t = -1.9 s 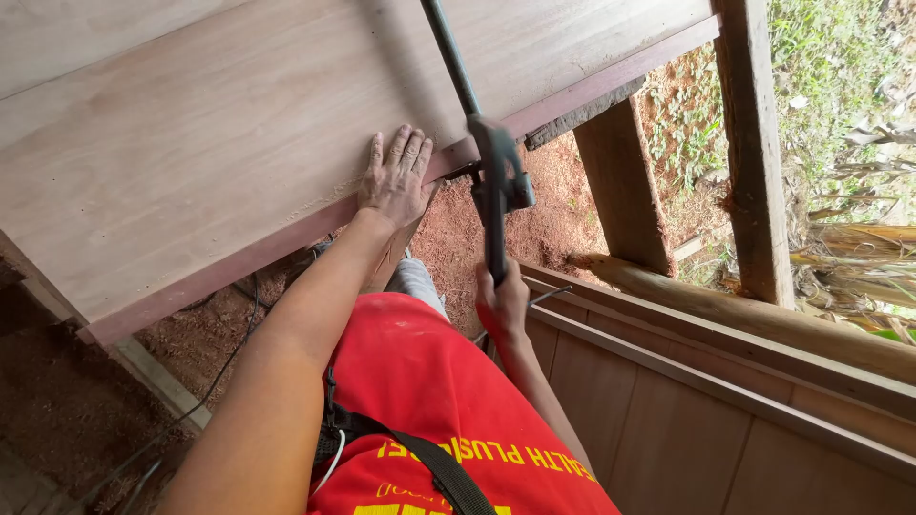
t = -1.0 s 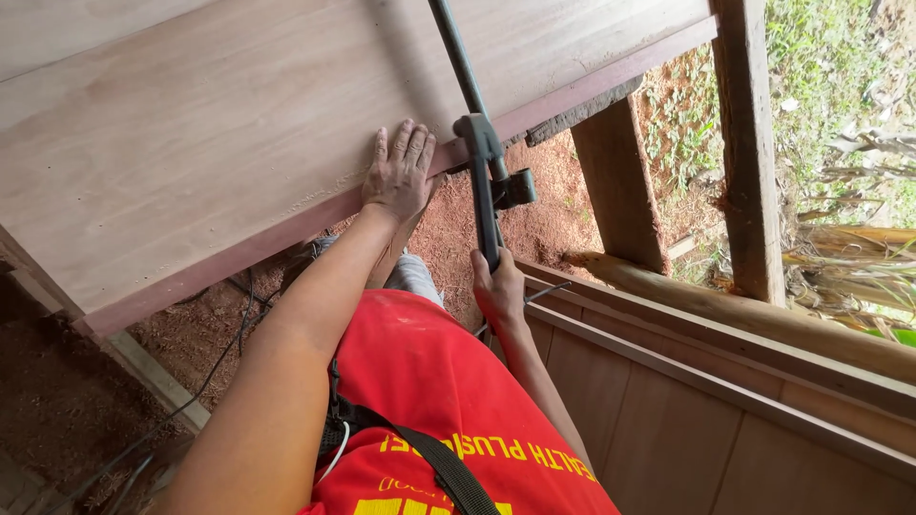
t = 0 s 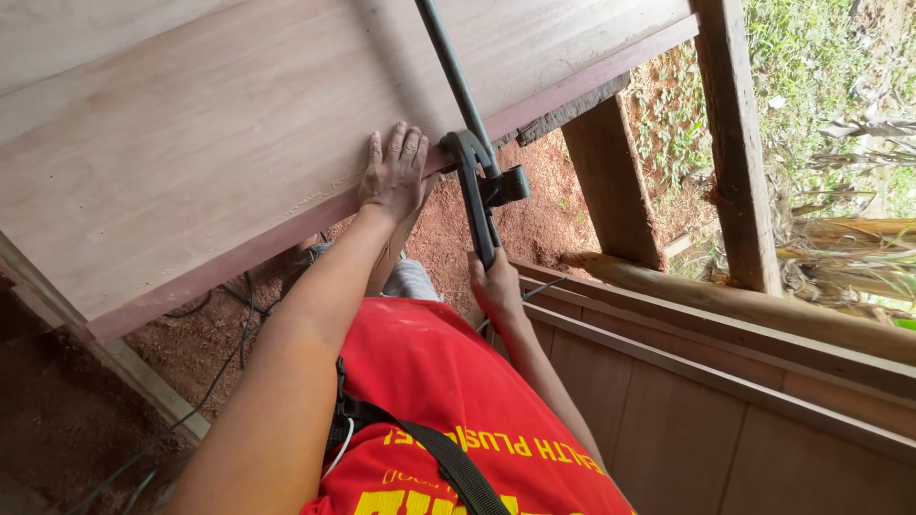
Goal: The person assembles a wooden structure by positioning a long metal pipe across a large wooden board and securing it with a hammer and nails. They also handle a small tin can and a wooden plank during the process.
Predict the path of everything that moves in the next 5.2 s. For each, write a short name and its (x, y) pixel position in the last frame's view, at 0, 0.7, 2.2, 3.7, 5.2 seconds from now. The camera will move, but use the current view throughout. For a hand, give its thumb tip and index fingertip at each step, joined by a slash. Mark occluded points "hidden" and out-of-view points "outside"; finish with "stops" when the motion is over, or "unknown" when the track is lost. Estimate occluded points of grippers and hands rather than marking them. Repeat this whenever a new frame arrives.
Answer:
black claw hammer: (472, 197) (467, 209) (347, 178) (353, 164) (305, 160)
long metal pipe clamp: (455, 79) (455, 79) (455, 79) (455, 79) (409, 73)
left hand: (426, 179)/(424, 133) (184, 289)/(119, 280) (141, 247)/(126, 274) (90, 240)/(125, 259) (464, 341)/(445, 304)
right hand: (473, 255)/(480, 260) (466, 265)/(471, 262) (343, 249)/(382, 218) (341, 260)/(377, 239) (552, 279)/(536, 291)

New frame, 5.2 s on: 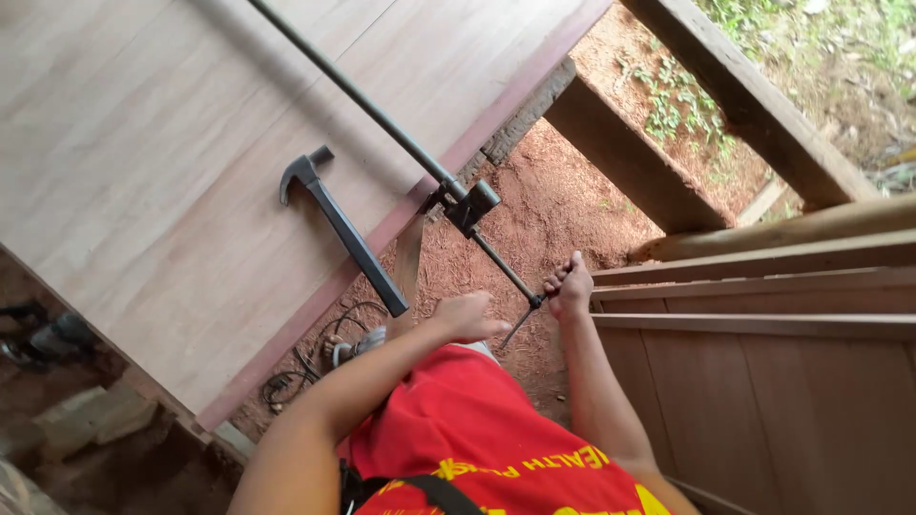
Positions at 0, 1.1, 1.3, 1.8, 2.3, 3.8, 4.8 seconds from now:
long metal pipe clamp: (394, 132) (398, 113) (374, 94) (299, 48) (338, 84) (363, 108) (291, 14)
left hand: (511, 325)/(487, 302) (496, 304)/(497, 303) (417, 156)/(407, 153) (376, 109)/(394, 129) (384, 117)/(402, 139) (402, 127)/(422, 150) (359, 81)/(394, 99)
right hand: (580, 250)/(568, 266) (557, 295)/(511, 307) (544, 284)/(516, 287) (525, 311)/(510, 298) (505, 318)/(523, 310) (501, 198)/(512, 177) (473, 202)/(482, 193)

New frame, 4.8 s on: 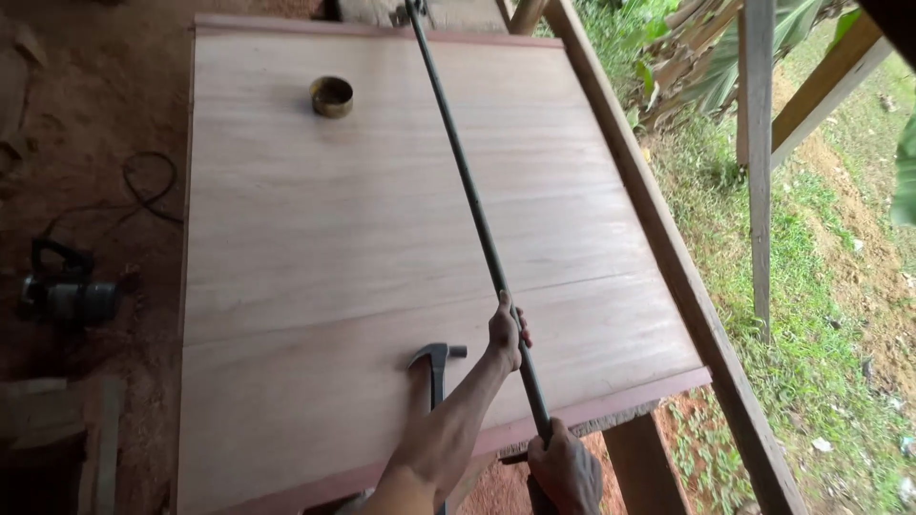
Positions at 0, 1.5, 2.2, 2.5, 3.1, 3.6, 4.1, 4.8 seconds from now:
long metal pipe clamp: (479, 222) outside outside outside outside outside outside outside
large wooden board with reddish trim: (408, 243) (408, 243) (408, 243) (408, 243) (408, 243) (408, 243) (408, 243) (289, 257)
left hand: (502, 291)/(518, 317) (92, 399)/(135, 404) (0, 440)/(26, 435) outside/(100, 498) outside outside outside (121, 411)/(140, 427)
right hand: (540, 438)/(549, 433) (243, 482)/(258, 465) (3, 365)/(27, 358) outside/(30, 386) outside/(44, 422) (87, 466)/(111, 422) (176, 475)/(183, 425) (400, 411)/(416, 414)

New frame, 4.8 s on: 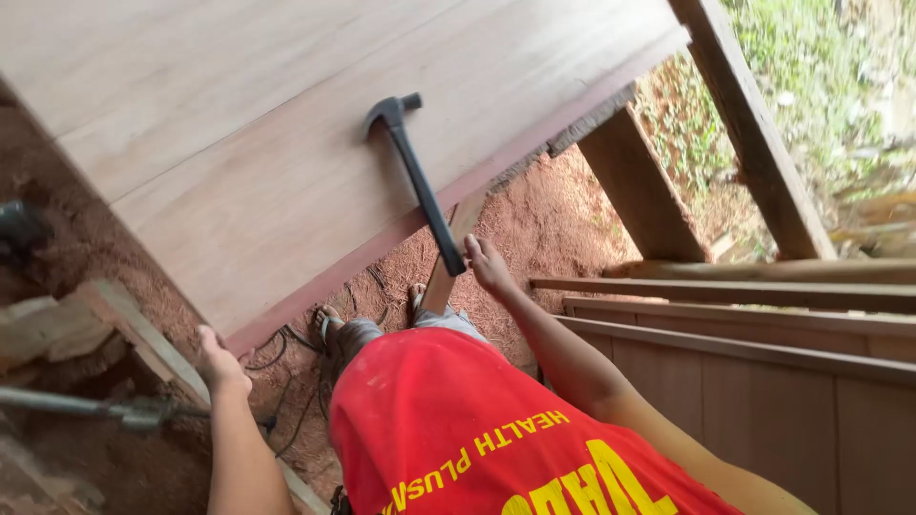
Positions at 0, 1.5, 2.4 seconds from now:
large wooden board with reddish trim: (293, 100) outside (308, 16)
narrow wooden plank: (452, 255) (507, 240) (520, 352)
left hand: (197, 322)/(221, 328) (212, 298)/(234, 324) (215, 301)/(226, 317)
right hand: (462, 239)/(474, 238) (517, 281)/(516, 295) (504, 459)/(529, 446)

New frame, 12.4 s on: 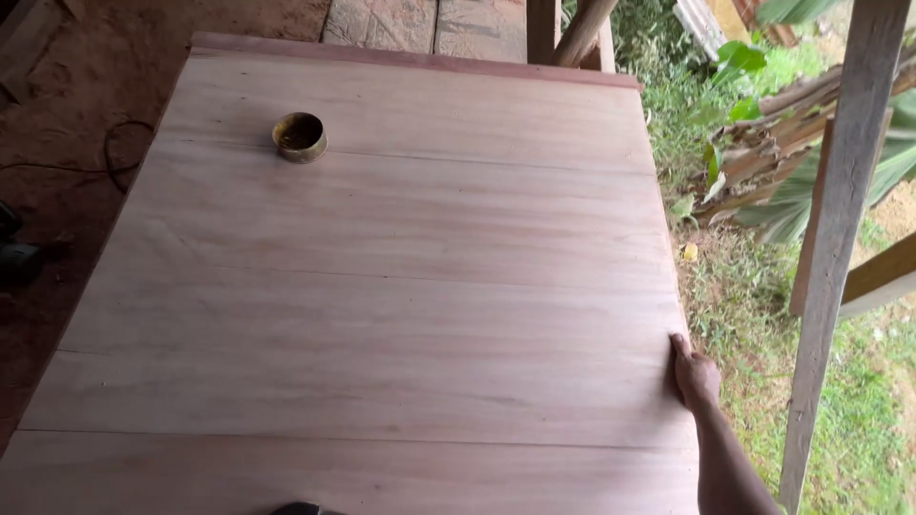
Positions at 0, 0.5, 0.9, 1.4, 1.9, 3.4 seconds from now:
large wooden board with reddish trim: (379, 279) (381, 277) (389, 275) (355, 341) (288, 470) (288, 470)
right hand: (679, 333)/(680, 363) (681, 343)/(682, 375) (676, 330)/(680, 363) (691, 450)/(715, 446) outside outside/(328, 455)

